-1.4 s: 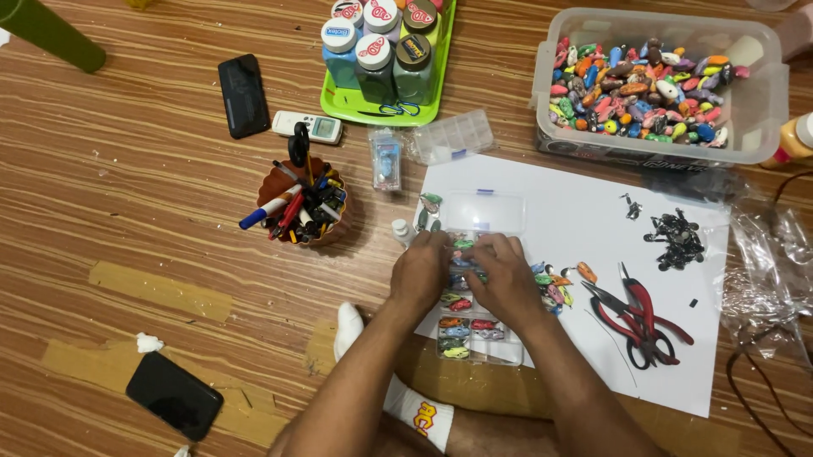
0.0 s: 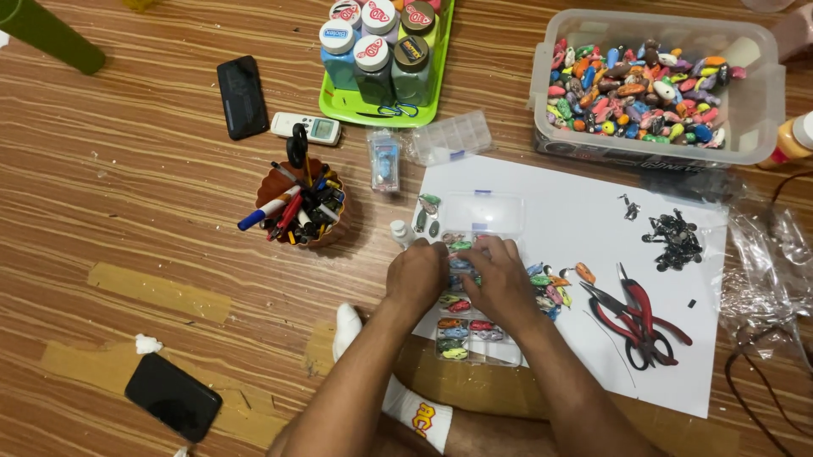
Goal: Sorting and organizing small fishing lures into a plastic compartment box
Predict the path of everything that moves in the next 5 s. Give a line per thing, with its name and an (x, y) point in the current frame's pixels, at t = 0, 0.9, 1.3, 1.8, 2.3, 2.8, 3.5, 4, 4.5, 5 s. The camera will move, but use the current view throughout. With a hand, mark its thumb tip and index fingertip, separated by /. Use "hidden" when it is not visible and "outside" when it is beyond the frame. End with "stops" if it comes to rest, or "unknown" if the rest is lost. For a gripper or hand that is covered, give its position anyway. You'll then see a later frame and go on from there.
small white plastic bottle: (401, 232) (401, 232) (401, 232) (401, 232) (401, 232) (401, 232) (401, 232) (401, 232) (417, 232) (545, 304)
left hand: (443, 264)/(442, 261) (447, 261)/(444, 257) (445, 259)/(442, 260) (442, 254)/(442, 245) (443, 256)/(440, 251) (458, 264)/(441, 253) (463, 263)/(442, 248) (440, 275)/(420, 263) (422, 245)/(410, 221) (529, 324)/(533, 275)
right hand: (465, 280)/(460, 258) (464, 265)/(457, 258) (470, 266)/(470, 251) (464, 271)/(464, 261) (458, 270)/(462, 269) (535, 254)/(529, 241) (513, 252)/(502, 240) (529, 246)/(521, 231) (578, 244)/(572, 226) (564, 323)/(558, 289)

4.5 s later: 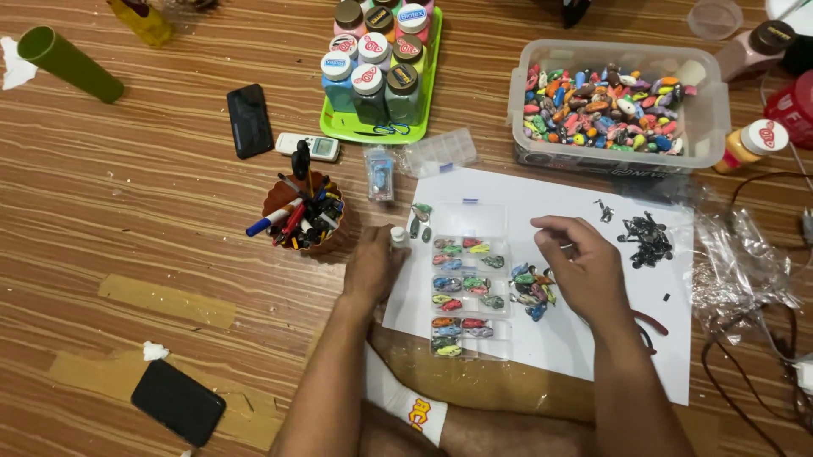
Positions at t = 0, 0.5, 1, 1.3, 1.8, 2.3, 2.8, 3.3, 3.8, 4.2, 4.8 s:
small white plastic bottle: (399, 240) (507, 289) (507, 265) (506, 264) (508, 265) (492, 280) (413, 252) (401, 248) (387, 245) (384, 242) (380, 237)
left hand: (404, 254)/(393, 232) (501, 314)/(502, 270) (510, 282)/(501, 248) (515, 281)/(502, 248) (516, 282)/(502, 251) (488, 307)/(488, 271) (418, 271)/(417, 249) (405, 271)/(408, 247) (398, 259)/(396, 239) (396, 242)/(384, 216) (451, 264)/(428, 236)
right hand: (539, 240)/(533, 225) (530, 310)/(524, 281) (539, 278)/(542, 256) (534, 277)/(537, 256) (533, 277)/(536, 259) (505, 290)/(507, 269) (473, 315)/(470, 309) (561, 245)/(557, 246) (562, 241)/(555, 248) (558, 241)/(548, 246) (548, 243)/(536, 248)

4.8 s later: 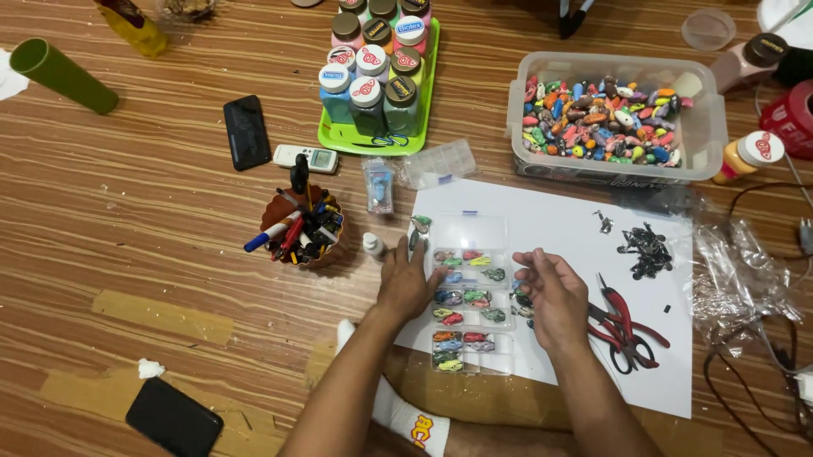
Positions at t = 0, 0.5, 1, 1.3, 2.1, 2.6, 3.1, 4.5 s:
gray-green fishing lure: (413, 241) (445, 245) (504, 262) (499, 269) (508, 272) (495, 270) (507, 266) (553, 254)
left hand: (445, 272)/(423, 244) (453, 258)/(451, 246) (496, 275)/(501, 251) (492, 270)/(497, 258) (497, 274)/(500, 265) (487, 272)/(495, 272) (498, 276)/(509, 249) (440, 271)/(437, 257)
right hand: (541, 251)/(529, 256) (510, 263)/(516, 250) (506, 271)/(510, 251) (504, 272)/(502, 259) (498, 279)/(506, 263) (504, 276)/(500, 264) (519, 271)/(519, 261) (555, 259)/(554, 248)

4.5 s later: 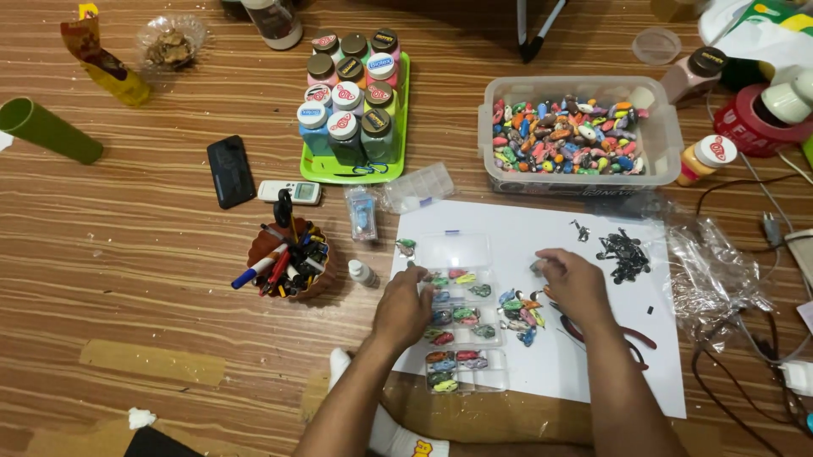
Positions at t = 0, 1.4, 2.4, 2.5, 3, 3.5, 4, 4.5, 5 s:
brownish-gray fishing lure: (405, 250) (402, 250) (485, 269) (489, 274) (495, 277) (483, 276) (492, 279) stops
left hand: (429, 291)/(425, 277) (438, 272)/(412, 252) (481, 277)/(483, 266) (484, 278)/(487, 271) (487, 282)/(488, 272) (478, 284)/(485, 284) (490, 281)/(485, 260) (486, 288)/(490, 266) (487, 285)/(490, 271)
right hand: (540, 272)/(537, 261) (538, 257)/(542, 237) (489, 289)/(489, 266) (490, 285)/(490, 270) (489, 290)/(496, 272) (489, 282)/(486, 273) (497, 283)/(496, 275) (501, 280)/(494, 266) (492, 287)/(490, 275)

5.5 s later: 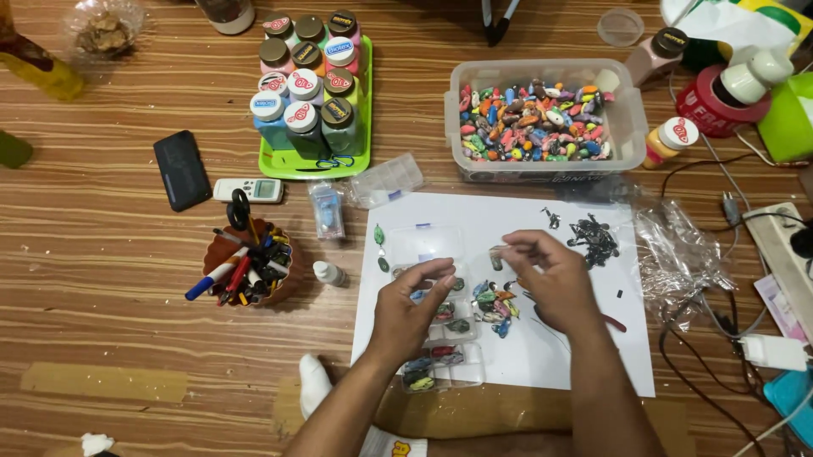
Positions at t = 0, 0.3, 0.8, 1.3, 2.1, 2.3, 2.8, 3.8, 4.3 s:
bright green fishing lure: (379, 235) (379, 235) (379, 235) (385, 231) (534, 387) outside outside outside outside
left hand: (453, 282)/(451, 261) (414, 277)/(418, 258) (412, 266)/(387, 243) (414, 251)/(389, 236) (492, 355)/(482, 337) (502, 393)/(497, 365) (519, 433)/(516, 401) outside outside
right hand: (505, 258)/(505, 242) (521, 260)/(515, 254) (519, 258)/(516, 234) (526, 243)/(525, 222) (509, 353)/(495, 327) (531, 418)/(529, 389) (541, 455)/(532, 432) outside outside

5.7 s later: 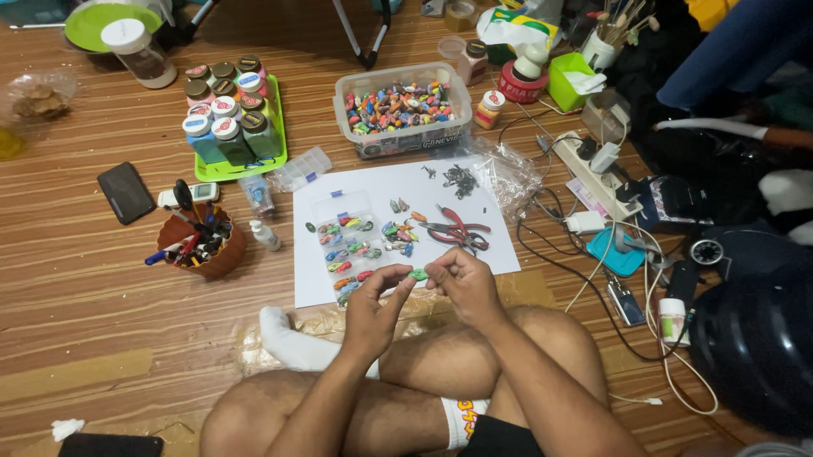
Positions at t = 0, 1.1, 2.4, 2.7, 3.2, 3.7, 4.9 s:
bright green fishing lure: (418, 274) (413, 271) (386, 221) (399, 220) (417, 208) (409, 212) (406, 208)
clear plastic tub of colorful lures: (403, 109) (403, 109) (403, 109) (403, 109) (403, 109) (403, 109) (388, 124)
left hand: (412, 282)/(411, 269) (405, 283)/(405, 264) (385, 230)/(381, 220) (383, 218)/(383, 207) (364, 213)/(363, 203) (362, 213)/(361, 208) (326, 187)/(326, 182)
right hand: (428, 264)/(431, 267) (422, 273)/(420, 260) (388, 216)/(389, 206) (401, 213)/(403, 207) (413, 208)/(415, 205) (405, 206)/(405, 200) (406, 164)/(409, 154)

